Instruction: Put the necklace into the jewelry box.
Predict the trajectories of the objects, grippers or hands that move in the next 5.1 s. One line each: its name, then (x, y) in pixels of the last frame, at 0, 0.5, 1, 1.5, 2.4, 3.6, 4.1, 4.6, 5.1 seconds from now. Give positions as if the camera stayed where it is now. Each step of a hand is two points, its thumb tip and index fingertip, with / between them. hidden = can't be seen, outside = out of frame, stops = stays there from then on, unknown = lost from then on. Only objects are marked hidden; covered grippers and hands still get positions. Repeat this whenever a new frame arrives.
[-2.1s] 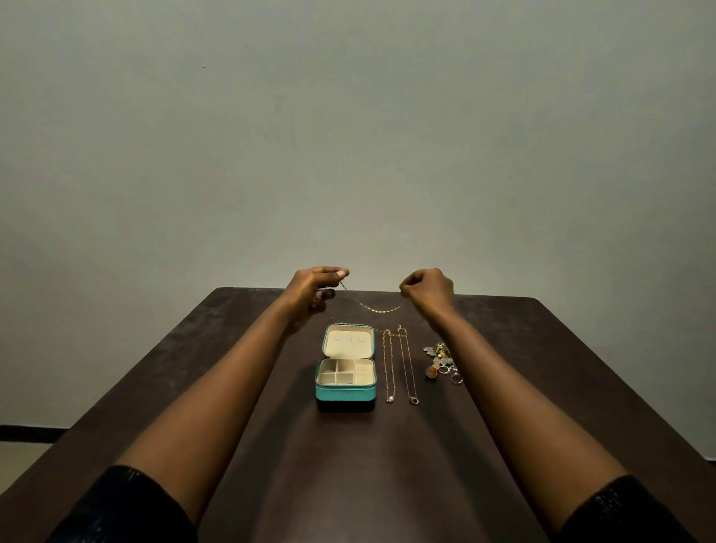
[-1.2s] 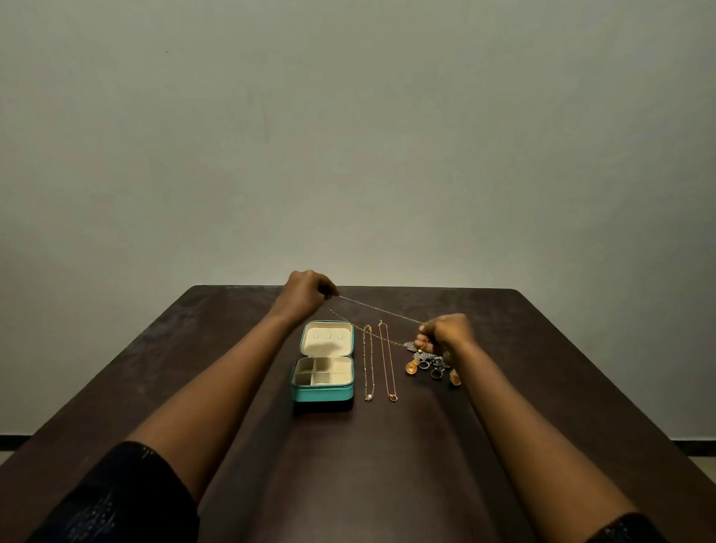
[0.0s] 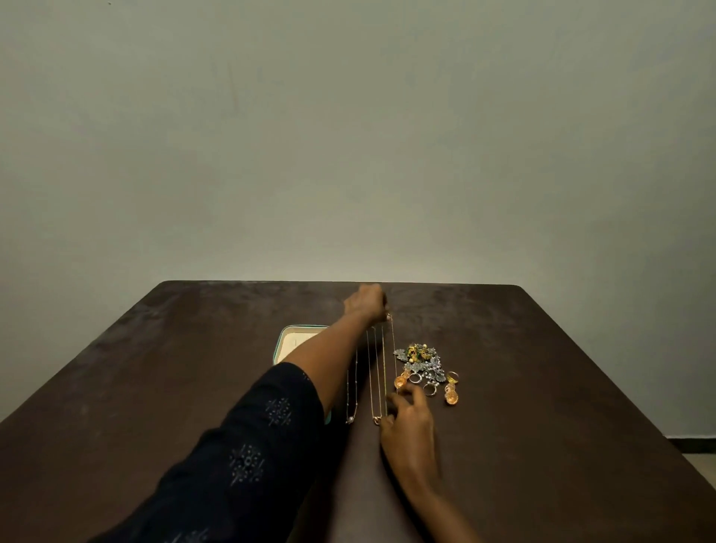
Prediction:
teal jewelry box: (295, 347) (295, 347) (295, 347) (295, 347) (300, 380) (303, 397) (310, 404) stops
gold twisted chain necklace: (388, 354) (388, 361) (389, 360) (390, 360) (387, 371) stops
left hand: (385, 318)/(385, 311) (384, 324)/(384, 319) (385, 324)/(381, 317) (385, 326)/(382, 319) (281, 337)/(280, 340) (279, 346)/(280, 349) (306, 314)/(314, 307) (373, 317)/(373, 314) (385, 320)/(383, 312)
right hand: (392, 413)/(384, 393) (394, 411)/(392, 412) (399, 408)/(396, 412) (399, 406)/(393, 410) (332, 396)/(326, 395) (343, 416)/(340, 415) (389, 363)/(382, 368) (400, 327)/(401, 329) (399, 326)/(400, 332)

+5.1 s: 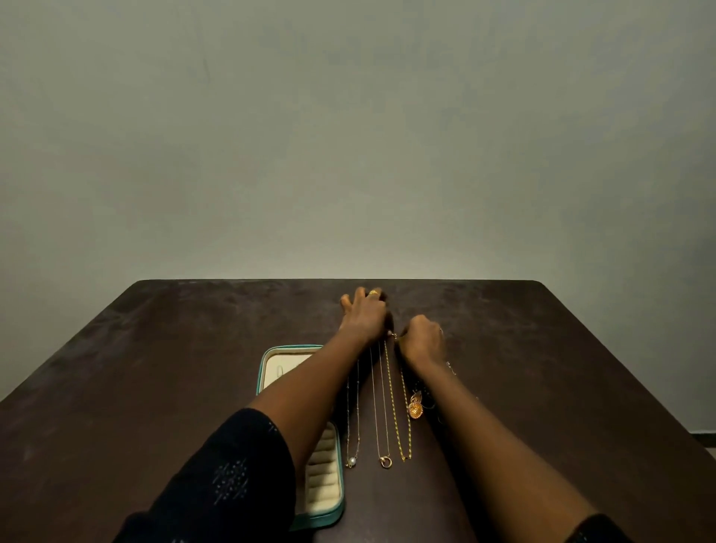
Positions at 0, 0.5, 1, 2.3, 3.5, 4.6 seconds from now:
gold twisted chain necklace: (398, 397) (398, 392) (405, 412) (360, 538) outside (219, 472)
left hand: (390, 326)/(388, 316) (386, 311)/(387, 315) (389, 315)/(404, 326) (335, 352)/(357, 402) (293, 328)/(351, 365) (250, 314)/(262, 356)
right hand: (406, 334)/(408, 339) (404, 329)/(403, 345) (430, 313)/(427, 310) (420, 250)/(423, 231) (356, 347)/(344, 340) (326, 357)/(317, 354)

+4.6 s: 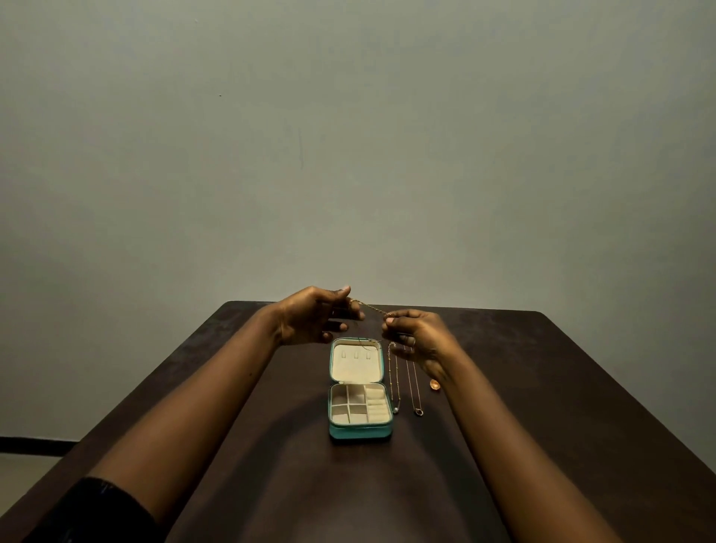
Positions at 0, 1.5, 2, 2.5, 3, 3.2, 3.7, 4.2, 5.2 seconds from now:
gold twisted chain necklace: (371, 312) (357, 349) (346, 360) (342, 367) (340, 371) (339, 370) (343, 366) stops
left hand: (350, 292)/(357, 313) (350, 332)/(353, 341) (338, 343)/(339, 342) (331, 357)/(335, 357) (336, 358)/(330, 361) (330, 345)/(327, 358) (336, 353)/(345, 356) (335, 339)/(342, 339) (336, 340)/(344, 334)
right hand: (387, 322)/(383, 317) (363, 342)/(356, 339) (362, 348)/(350, 348) (359, 362)/(347, 366) (354, 358)/(351, 362) (357, 355)/(349, 364) (357, 370)/(351, 368) (355, 372)/(349, 364) (396, 375)/(382, 363)

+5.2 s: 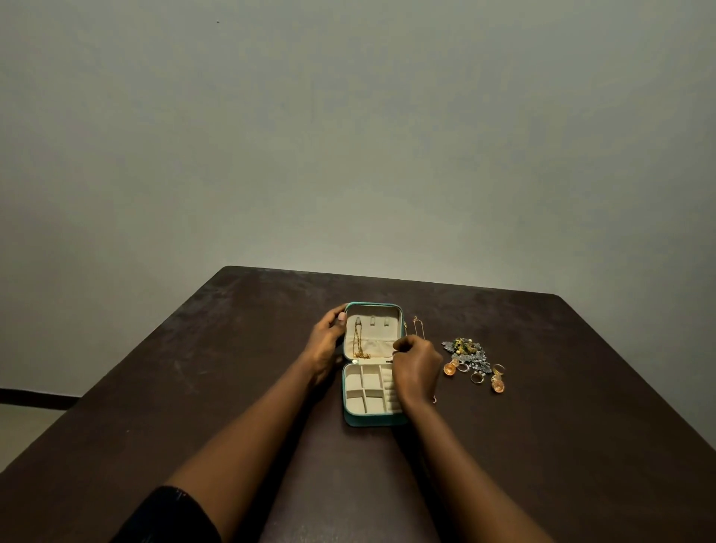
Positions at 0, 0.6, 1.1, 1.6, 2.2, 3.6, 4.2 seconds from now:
thin necklace with ring pendant: (420, 330) (420, 330) (420, 330) (420, 330) (436, 337) (473, 314) (474, 336)
left hand: (346, 317)/(354, 310) (347, 330)/(345, 326) (389, 304)/(390, 296) (415, 314)/(406, 311) (417, 311)/(411, 317) (419, 291)/(418, 310) (411, 283)/(423, 297)
right hand: (409, 358)/(393, 344) (408, 362)/(394, 357) (442, 328)/(435, 327) (434, 319)/(430, 322) (424, 319)/(428, 320) (461, 288)/(459, 290) (453, 260)/(441, 286)

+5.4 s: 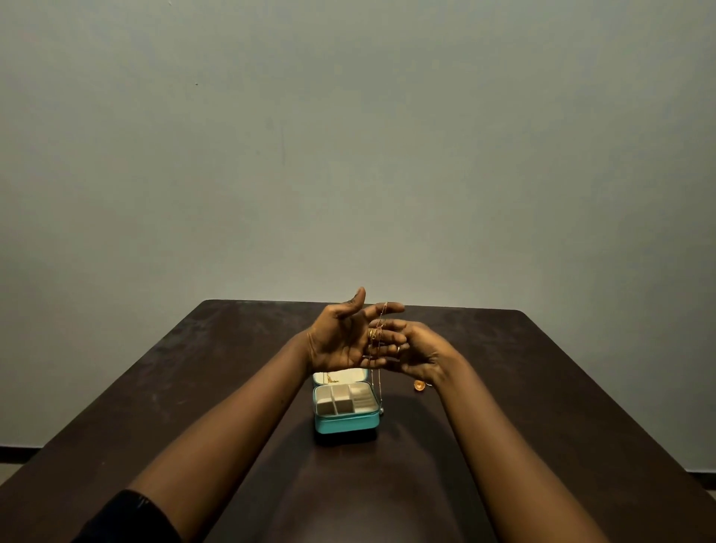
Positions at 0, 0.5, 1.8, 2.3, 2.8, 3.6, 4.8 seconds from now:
thin necklace with ring pendant: (378, 328) (370, 327) (364, 313) (349, 329) (343, 348) (337, 357) (338, 371)
left hand: (371, 288)/(405, 310) (364, 287)/(388, 313) (345, 322)/(351, 332) (328, 320)/(345, 318) (335, 322)/(342, 318) (330, 336)/(335, 338) (327, 352)/(331, 353)
right hand: (385, 337)/(366, 328) (378, 326)/(373, 323) (389, 296)/(384, 284) (345, 302)/(340, 293) (339, 310)/(334, 304) (348, 341)/(342, 336) (356, 349)/(348, 349)

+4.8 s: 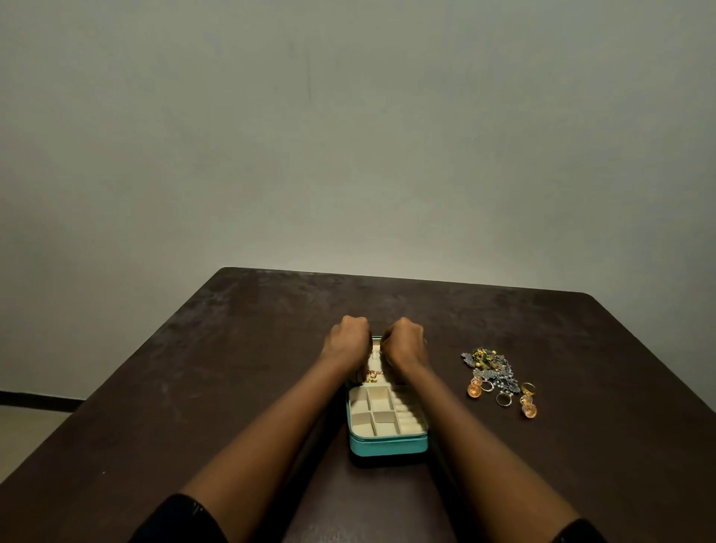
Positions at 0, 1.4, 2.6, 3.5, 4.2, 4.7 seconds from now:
teal jewelry box: (383, 395) (383, 395) (396, 417) (390, 408) (388, 401) (388, 398)
thin necklace with ring pendant: (373, 365) (377, 367) (385, 376) (385, 369) (384, 363) (384, 363)
left hand: (360, 343)/(365, 343) (367, 343)/(370, 343) (358, 365)/(351, 368) (357, 341)/(357, 329) stops
right hand: (395, 341)/(385, 339) (392, 344)/(389, 347) (403, 358)/(397, 358) (393, 343)/(387, 336) (415, 355)/(400, 348) (400, 380)/(392, 374)

